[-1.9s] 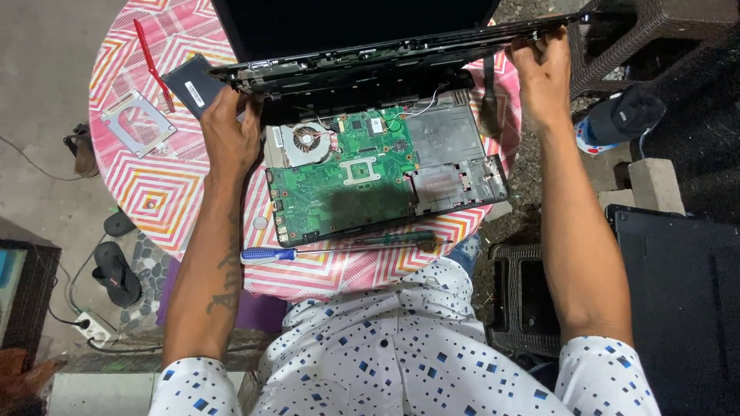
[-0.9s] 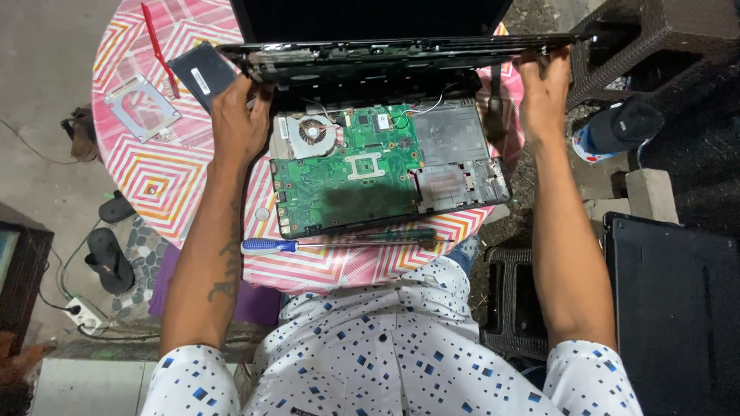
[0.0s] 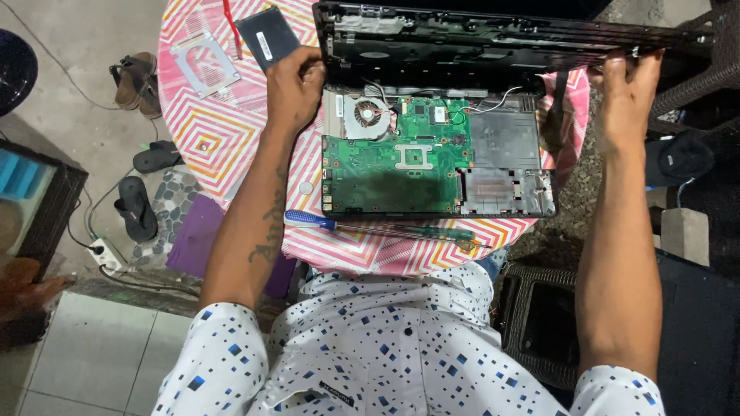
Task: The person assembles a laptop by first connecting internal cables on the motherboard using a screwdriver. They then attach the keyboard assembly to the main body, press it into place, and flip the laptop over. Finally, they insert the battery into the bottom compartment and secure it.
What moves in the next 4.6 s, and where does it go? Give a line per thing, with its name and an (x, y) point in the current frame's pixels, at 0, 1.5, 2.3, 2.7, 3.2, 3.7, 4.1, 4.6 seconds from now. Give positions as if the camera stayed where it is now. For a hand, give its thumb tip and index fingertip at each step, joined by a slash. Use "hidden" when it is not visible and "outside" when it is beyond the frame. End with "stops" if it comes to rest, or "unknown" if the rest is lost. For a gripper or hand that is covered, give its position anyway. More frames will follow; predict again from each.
left hand: (312, 66)/(325, 61) (332, 79)/(327, 68) (330, 79)/(325, 64) (329, 79)/(327, 65) (326, 78)/(321, 56) (324, 80)/(322, 59) (394, 96)/(408, 70) (498, 113)/(510, 76)
right hand: (620, 53)/(626, 64) (558, 166)/(560, 144) (571, 178)/(563, 153) (542, 165)/(549, 174) (536, 160)/(552, 178) (530, 94)/(530, 76) (524, 90)/(525, 76) (521, 95)/(532, 80)

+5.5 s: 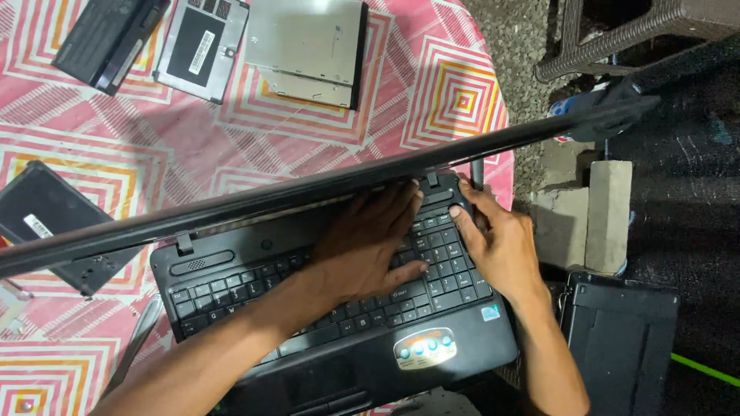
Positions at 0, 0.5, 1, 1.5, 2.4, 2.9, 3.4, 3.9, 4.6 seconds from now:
black Toshiba laptop: (335, 260) (321, 254) (326, 252) (315, 257) (324, 251) (311, 261) (312, 257) (314, 261) (311, 302)
left hand: (425, 270)/(419, 200) (422, 266)/(419, 210) (304, 297)/(298, 263) (188, 291)/(174, 257) outside/(217, 373) outside/(200, 393) (211, 410)/(203, 378) (221, 414)/(196, 382) outside/(201, 379)
right hand: (454, 212)/(456, 189) (452, 213)/(456, 190) (325, 265)/(325, 237) (204, 289)/(198, 249) (213, 281)/(199, 250) (211, 281)/(193, 251) (206, 280)/(189, 249) (206, 278)/(188, 252) (362, 400)/(344, 374)

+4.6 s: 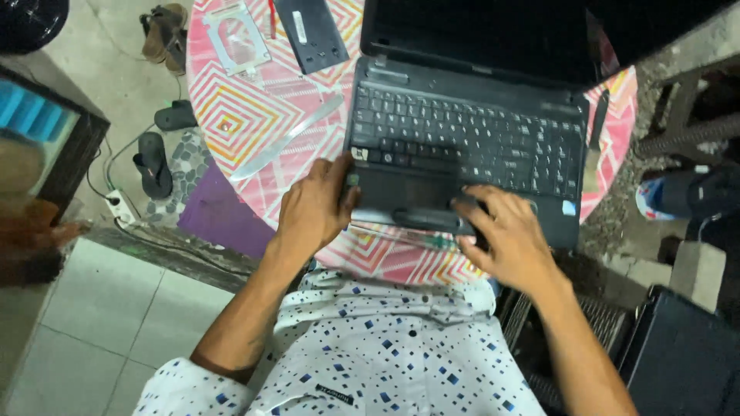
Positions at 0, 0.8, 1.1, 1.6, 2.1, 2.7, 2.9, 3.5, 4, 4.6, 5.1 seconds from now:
black Toshiba laptop: (468, 113) (483, 111) (497, 94) (494, 80) (497, 68) (514, 60) (514, 60) (506, 74) (493, 88) (477, 119) (467, 121)
left hand: (353, 194)/(350, 164) (332, 183)/(359, 154) (366, 168)/(371, 130) (374, 114)/(387, 84) (373, 71)/(384, 30) (382, 61)/(385, 34) (390, 78)/(389, 42) (388, 141)/(392, 125) (382, 175)/(393, 162) (351, 219)/(362, 205) (348, 221)/(358, 206)
right hand: (458, 243)/(452, 211) (478, 219)/(478, 200) (502, 182)/(504, 164) (519, 128)/(534, 110) (469, 98)/(495, 66) (394, 66)/(427, 57) (396, 82)/(429, 70) (726, 183)/(646, 188) (618, 181)/(592, 208) (585, 203)/(571, 223) (581, 150)/(574, 171)

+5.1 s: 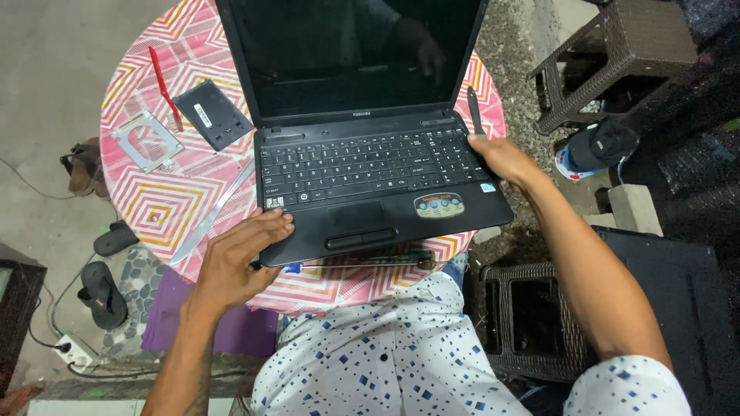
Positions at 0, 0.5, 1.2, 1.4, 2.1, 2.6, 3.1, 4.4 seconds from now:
black Toshiba laptop: (365, 139) (367, 139) (372, 134) (370, 138) (388, 238) (393, 241) (394, 240) (365, 258)
left hand: (288, 253)/(292, 237) (282, 255)/(291, 234) (274, 138)/(267, 143) (266, 146)/(261, 149) (256, 225)/(266, 217) (258, 224)/(272, 221) (259, 239)/(244, 268) (220, 262)/(226, 286)
right hand: (468, 134)/(475, 153) (437, 120)/(458, 132) (450, 119)/(457, 134) (461, 123)/(463, 138) (511, 208)/(501, 223) (508, 201)/(496, 203) (515, 223)/(512, 232) (489, 194)/(474, 193)

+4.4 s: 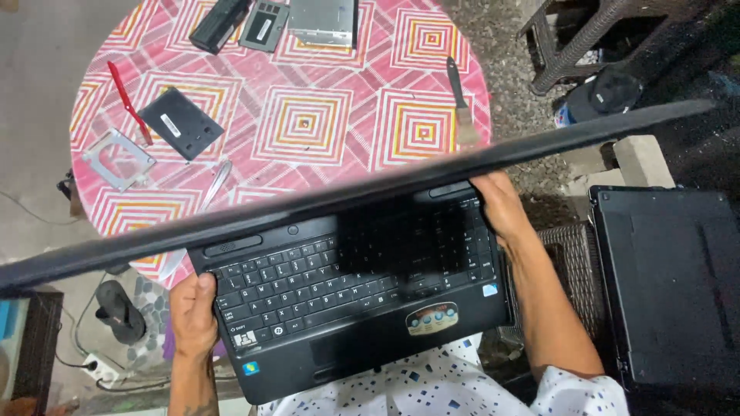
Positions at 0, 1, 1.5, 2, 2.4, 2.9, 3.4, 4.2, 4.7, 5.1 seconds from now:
black Toshiba laptop: (353, 254) (358, 263) (370, 231) (366, 232) (366, 237) (360, 243) (352, 192) (335, 62) (338, 78) (327, 65)
left hand: (206, 277)/(217, 299) (227, 245)/(219, 246) (229, 235)/(250, 223) (227, 236)/(246, 231) (230, 238)/(248, 231) (238, 241)/(244, 241) (247, 185)/(241, 188) (243, 44)/(236, 56) (251, 53)/(223, 61) (263, 76)/(245, 57)
right hand: (472, 173)/(458, 173) (469, 174)/(460, 176) (484, 174)/(474, 174) (469, 173)/(465, 173) (474, 178)/(464, 179) (446, 190)/(451, 192) (429, 143)/(447, 148) (404, 25)/(422, 36) (404, 39)/(425, 41) (396, 33)/(416, 32)

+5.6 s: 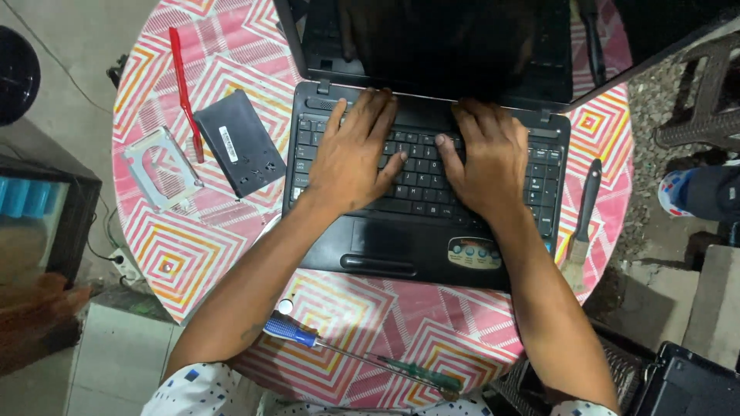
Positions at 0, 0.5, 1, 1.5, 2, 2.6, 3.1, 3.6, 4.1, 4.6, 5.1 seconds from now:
black Toshiba laptop: (428, 136) (428, 136) (428, 136) (428, 136) (428, 136) (428, 136) (428, 136) (428, 136) (428, 136) (433, 137) (438, 115)
left hand: (404, 153)/(396, 100) (409, 189)/(410, 130) (359, 272)/(375, 205) (365, 272)/(378, 210) (385, 253)/(379, 183) (442, 290)/(463, 228) (440, 278)/(462, 227) (397, 274)/(413, 226) (317, 245)/(302, 198) (306, 231)/(292, 185) (296, 213)/(286, 146)
right hand: (442, 133)/(453, 107) (435, 134)/(454, 113) (440, 130)/(458, 108) (439, 130)/(455, 111) (459, 123)/(471, 121) (477, 117)/(486, 139) (511, 251)/(521, 234) (501, 293)/(502, 269) (492, 287)/(486, 271) (495, 283)/(492, 268) (551, 240)/(556, 221)

